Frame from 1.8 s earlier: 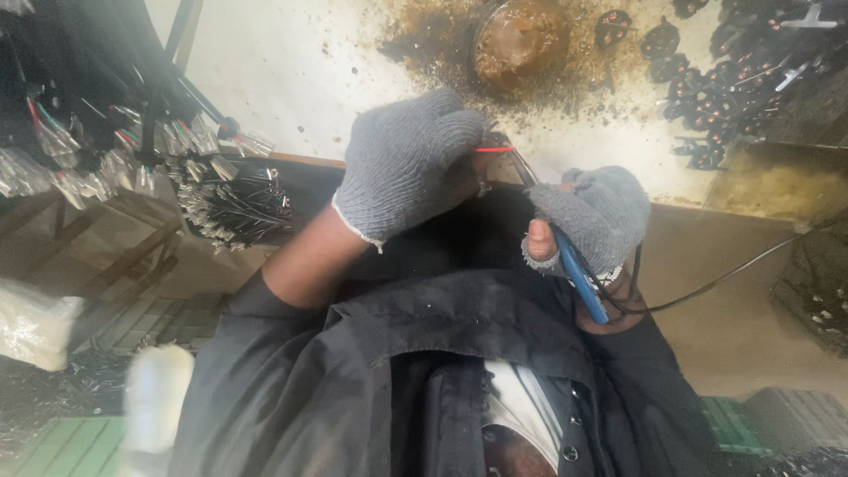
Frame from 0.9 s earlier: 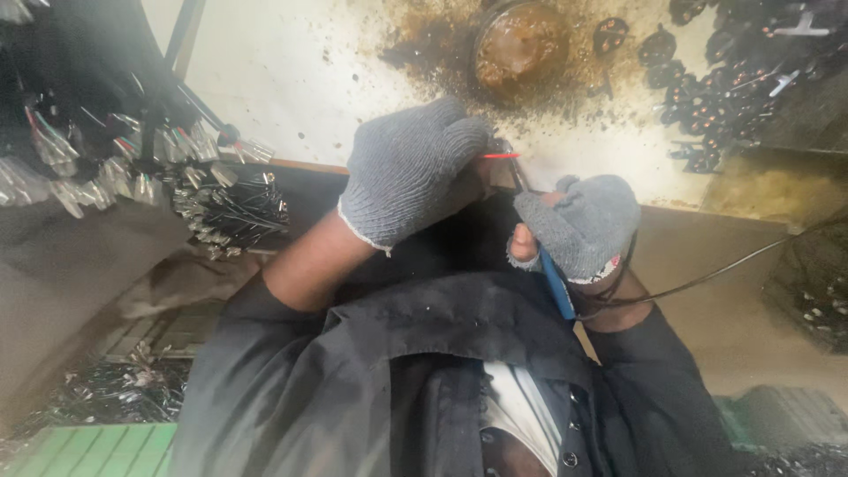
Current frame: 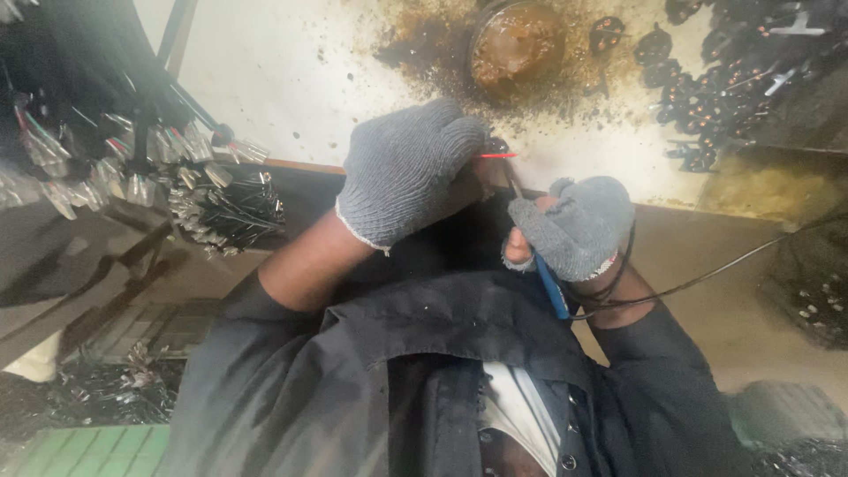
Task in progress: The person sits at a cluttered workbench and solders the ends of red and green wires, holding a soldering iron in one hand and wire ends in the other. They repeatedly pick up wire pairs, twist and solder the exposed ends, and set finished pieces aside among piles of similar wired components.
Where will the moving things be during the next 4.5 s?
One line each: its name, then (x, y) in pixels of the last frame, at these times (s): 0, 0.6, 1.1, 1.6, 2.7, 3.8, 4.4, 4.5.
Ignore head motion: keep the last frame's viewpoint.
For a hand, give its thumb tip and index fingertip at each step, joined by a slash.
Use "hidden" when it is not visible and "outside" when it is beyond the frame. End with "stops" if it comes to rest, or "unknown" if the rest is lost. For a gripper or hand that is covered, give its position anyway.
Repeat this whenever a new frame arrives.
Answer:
blue-handled soldering iron: (535, 241) (582, 181) (589, 165) (586, 186) (582, 210) (602, 207) (566, 200) (538, 203)
black cable with red and green wires: (490, 155) (489, 157) (492, 156) (491, 177) (477, 199) (470, 202) (493, 230) (481, 213)
round black connector: (497, 146) (497, 146) (497, 146) (507, 168) hidden (502, 171) (497, 163) (496, 162)
left hand: (476, 173)/(472, 147) (479, 167)/(472, 148) (471, 183)/(465, 154) (469, 200)/(470, 176) (484, 229)/(466, 220) (479, 251)/(462, 239) (473, 253)/(461, 236) (468, 224)/(463, 208)
right hand: (522, 219)/(522, 221) (535, 185)/(545, 179) (510, 177)/(520, 152) (505, 176)/(516, 184) (496, 218)/(505, 209) (514, 197)/(532, 167) (528, 187)/(517, 173) (510, 189)/(505, 173)

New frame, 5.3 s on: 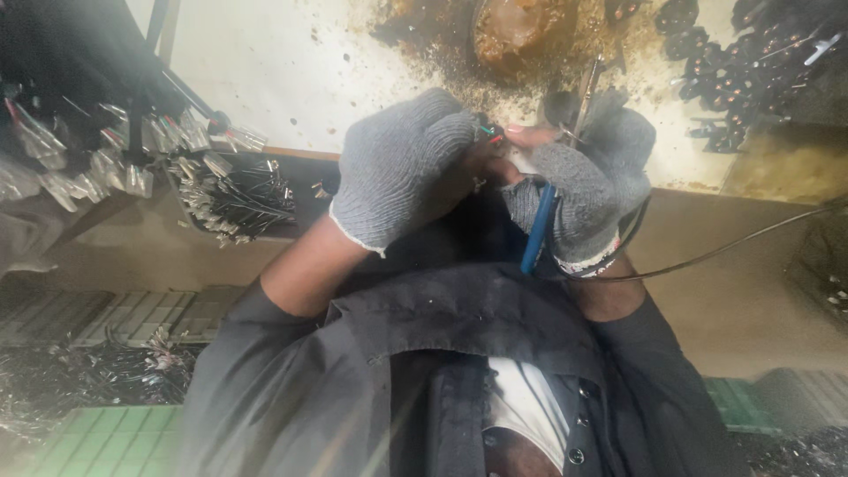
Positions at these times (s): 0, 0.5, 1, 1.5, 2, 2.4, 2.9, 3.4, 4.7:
blue-handled soldering iron: (558, 170) (549, 224) (529, 222) (528, 225) (541, 232) (541, 233) (558, 210) (583, 168) (669, 195)
black cable with red and green wires: (488, 135) (483, 118) (483, 111) (472, 119) (473, 132) (473, 131) (474, 147) (480, 168) hidden
left hand: (493, 166)/(467, 145) (483, 150)/(463, 145) (485, 159)/(466, 145) (486, 148)/(471, 139) (487, 148)/(467, 145) (486, 151)/(466, 147) (479, 148)/(463, 146) (481, 145)/(465, 150) unknown
right hand: (491, 156)/(513, 134) (513, 228)/(530, 201) (509, 219)/(511, 228) (510, 219)/(514, 226) (518, 209)/(528, 213) (517, 211)/(530, 210) (547, 187)/(547, 188) (514, 163)/(515, 149) (574, 173)/(607, 156)

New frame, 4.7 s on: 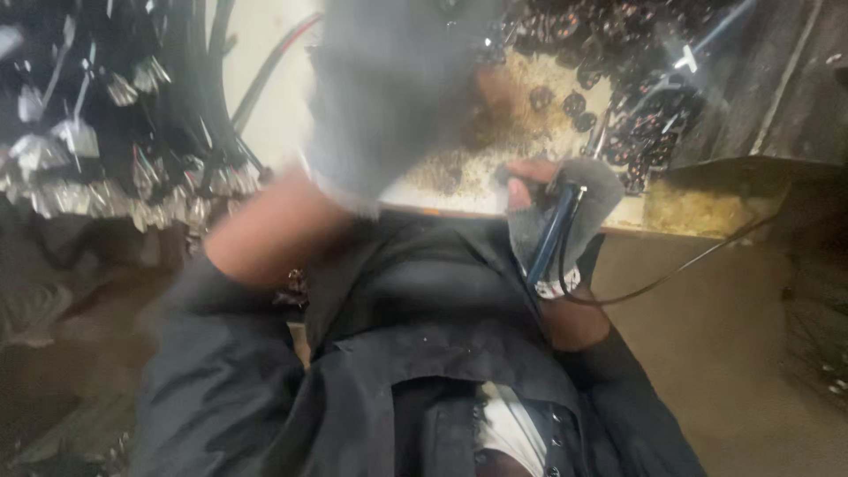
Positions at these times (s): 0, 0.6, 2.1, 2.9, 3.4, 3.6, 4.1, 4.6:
blue-handled soldering iron: (572, 189) (571, 171) (513, 180) (550, 190) (551, 210) (537, 253) (540, 194) (543, 201)
black cable with red and green wires: (262, 77) (262, 77) (271, 54) (463, 201) (464, 206) (457, 199) (456, 205) (450, 207)
right hand: (512, 180)/(530, 168) (516, 140)/(542, 131) (454, 175)/(487, 161) (468, 209)/(485, 182) (477, 209)/(490, 198) (474, 223)/(482, 214) (472, 205)/(480, 200) (474, 204)/(484, 202)

